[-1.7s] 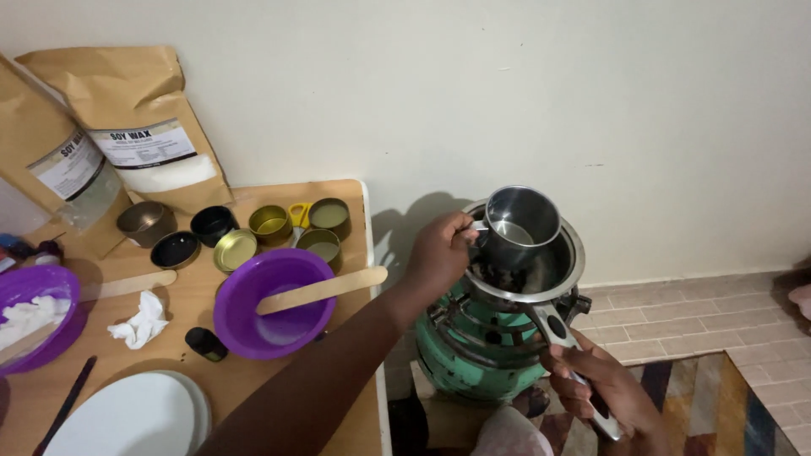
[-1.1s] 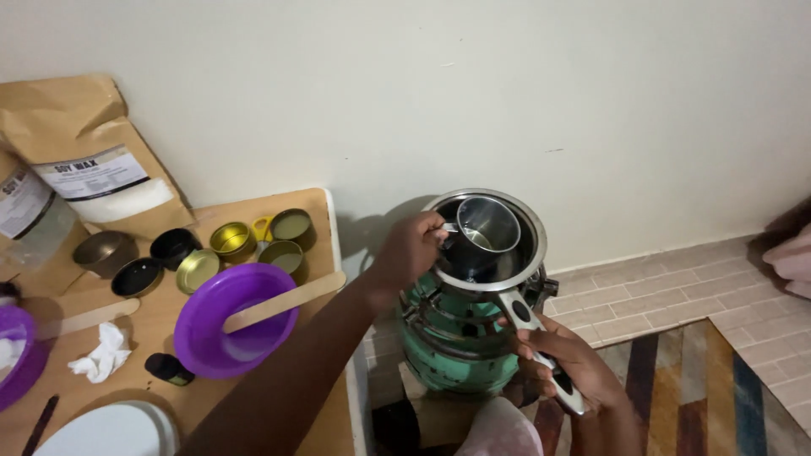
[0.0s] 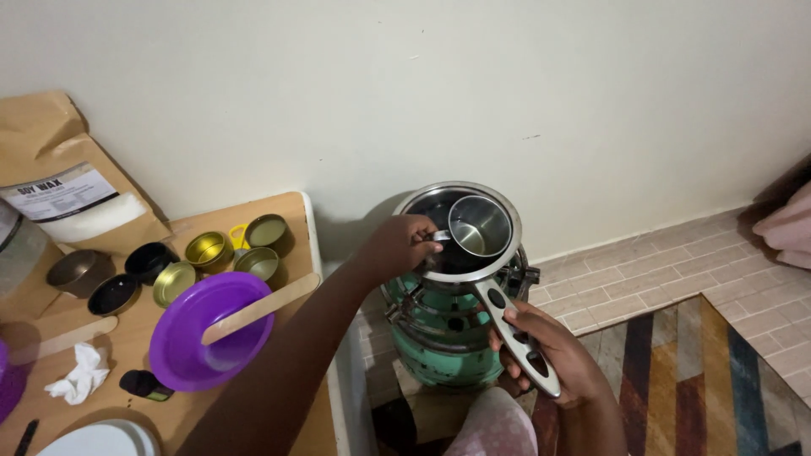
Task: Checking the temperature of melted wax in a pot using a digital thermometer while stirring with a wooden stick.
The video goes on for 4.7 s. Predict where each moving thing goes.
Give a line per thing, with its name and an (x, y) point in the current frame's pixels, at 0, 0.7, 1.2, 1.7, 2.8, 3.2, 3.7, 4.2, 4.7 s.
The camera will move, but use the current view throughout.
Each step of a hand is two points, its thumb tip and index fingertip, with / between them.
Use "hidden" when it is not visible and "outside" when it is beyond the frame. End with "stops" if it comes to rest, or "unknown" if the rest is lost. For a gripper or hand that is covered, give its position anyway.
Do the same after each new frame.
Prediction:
wooden stirring stick: (260, 309) (260, 309) (260, 309) (247, 316) (500, 201) (478, 212) (480, 213) (493, 214) (495, 218)
left hand: (440, 247)/(437, 243) (440, 242)/(434, 239) (442, 243)/(428, 249) (449, 244)/(444, 241) (435, 236)/(435, 228) (432, 230)/(427, 220) (432, 237)/(430, 228) stops
right hand: (505, 309)/(493, 319) (505, 307)/(493, 319) (561, 292)/(550, 284) (285, 294)/(282, 261) (533, 174)/(532, 166) (486, 180)/(485, 183) (490, 186)/(487, 190) (508, 183)/(504, 189) (512, 188)/(506, 193)

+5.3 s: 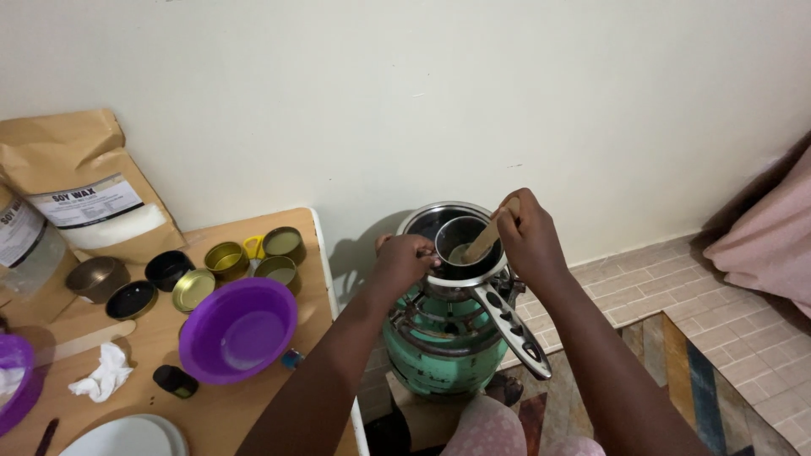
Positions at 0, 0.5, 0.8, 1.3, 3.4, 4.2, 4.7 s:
small steel cup with handle: (464, 244) (467, 249) (466, 249) (459, 251) (454, 259) stops
wooden stirring stick: (489, 234) (486, 239) (484, 242) (480, 246) (480, 258) (475, 262) (474, 264)
digital probe thermometer: hidden hidden hidden hidden hidden outside (309, 371)
right hand: (506, 209)/(500, 213) (504, 212)/(499, 214) (502, 218)/(495, 221) (498, 222)/(490, 227) (487, 235)/(487, 238) (487, 236)/(487, 245) (489, 236)/(487, 245)

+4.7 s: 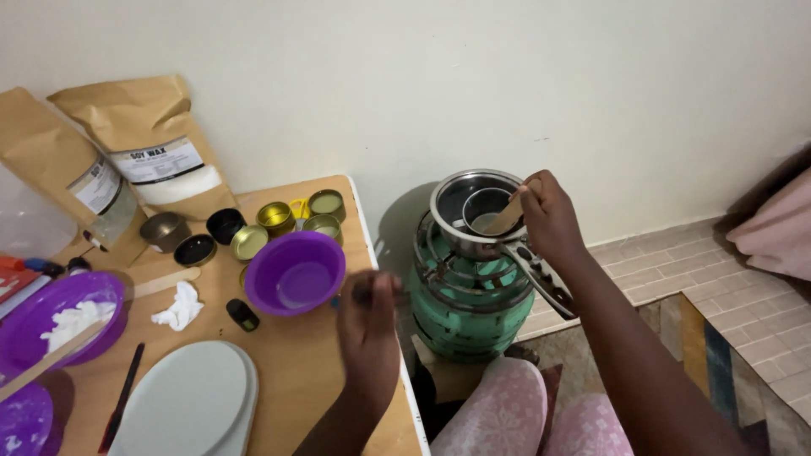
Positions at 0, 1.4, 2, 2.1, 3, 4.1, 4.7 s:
digital probe thermometer: (370, 291) (319, 348) (316, 347) (300, 376) stops
crumpled white tissue: (179, 308) (179, 308) (179, 308) (179, 308) (179, 308) (187, 299) (200, 318)
left hand: (382, 281)/(388, 280) (324, 349)/(311, 348) (332, 399)/(328, 364) (386, 441)/(364, 374) (399, 427)/(361, 355) (204, 300)/(195, 292) (182, 303)/(195, 299)

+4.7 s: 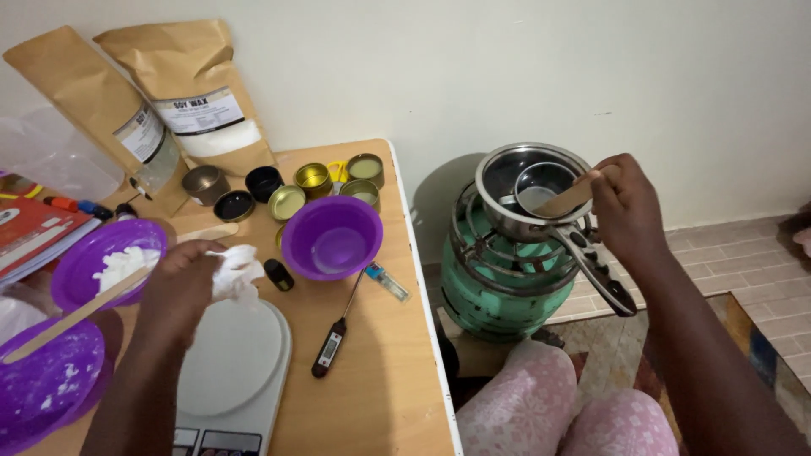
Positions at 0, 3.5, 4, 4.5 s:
wooden stirring stick: (574, 195) hidden hidden (593, 194)
crumpled white tissue: (236, 274) (183, 309) stops
white paper napkin sheet: hidden outside outside (11, 198)
left hand: (219, 259)/(232, 256) outside unknown

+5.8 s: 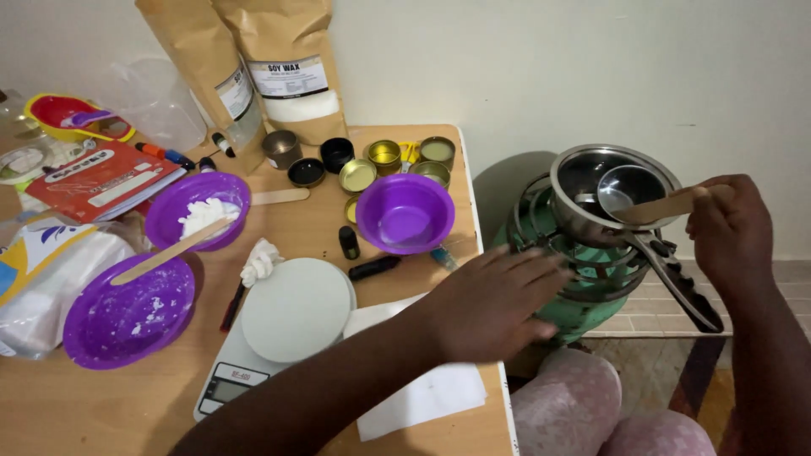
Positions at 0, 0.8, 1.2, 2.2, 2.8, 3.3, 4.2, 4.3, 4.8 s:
wooden stirring stick: (669, 205) (669, 203) (670, 203) (675, 206) (673, 207) (674, 199) (670, 194) (673, 191) (678, 187)
left hand: (550, 332)/(570, 274) (579, 187)/(576, 176) (577, 183)/(576, 175) (613, 140)/(623, 143) (583, 177)/(584, 169) (589, 198)/(586, 206) (588, 200)/(583, 208) (586, 200)/(584, 208) (585, 194)/(580, 209)
right hand: (701, 192)/(696, 199) (700, 193)/(690, 194) (711, 194)/(698, 197) (705, 193)/(698, 201) (710, 202)/(698, 203) (713, 192)/(696, 197) (711, 187)/(698, 190) (712, 184)/(698, 185) (720, 182)/(699, 183)

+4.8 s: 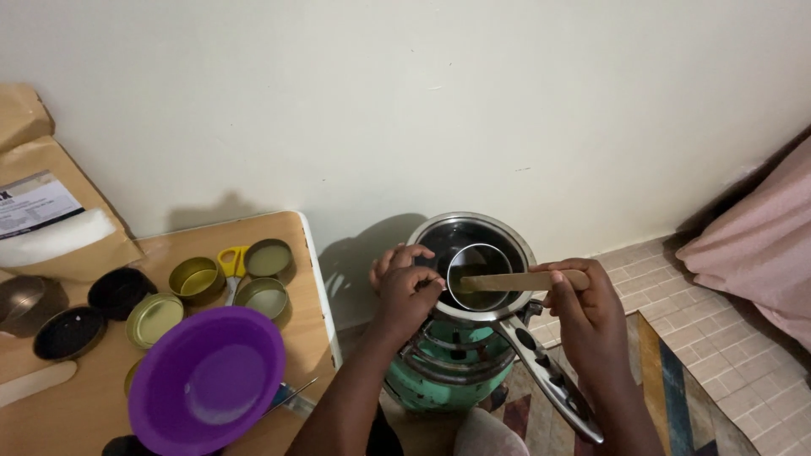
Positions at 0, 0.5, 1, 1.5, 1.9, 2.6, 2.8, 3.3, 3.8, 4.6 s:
wooden stirring stick: (522, 281) (512, 267) (501, 261) (495, 253) (494, 254) (499, 259) (499, 261) (506, 263) (508, 276) (520, 282)
left hand: (441, 282)/(440, 298) (436, 273)/(436, 294) (432, 266)/(434, 292) (434, 257)/(436, 290) (441, 266)/(437, 290) (443, 265)/(443, 280) (447, 270)/(442, 283) (446, 263)/(446, 275) (446, 269)/(445, 283) (417, 255)/(420, 258)
right hand: (557, 274)/(541, 274) (532, 252)/(522, 248) (521, 239)/(512, 239) (509, 236)/(501, 235) (508, 237)/(501, 237) (514, 236)/(507, 237) (515, 239)/(507, 242) (526, 240)/(518, 244) (530, 248)/(515, 261) (539, 256)/(523, 274)

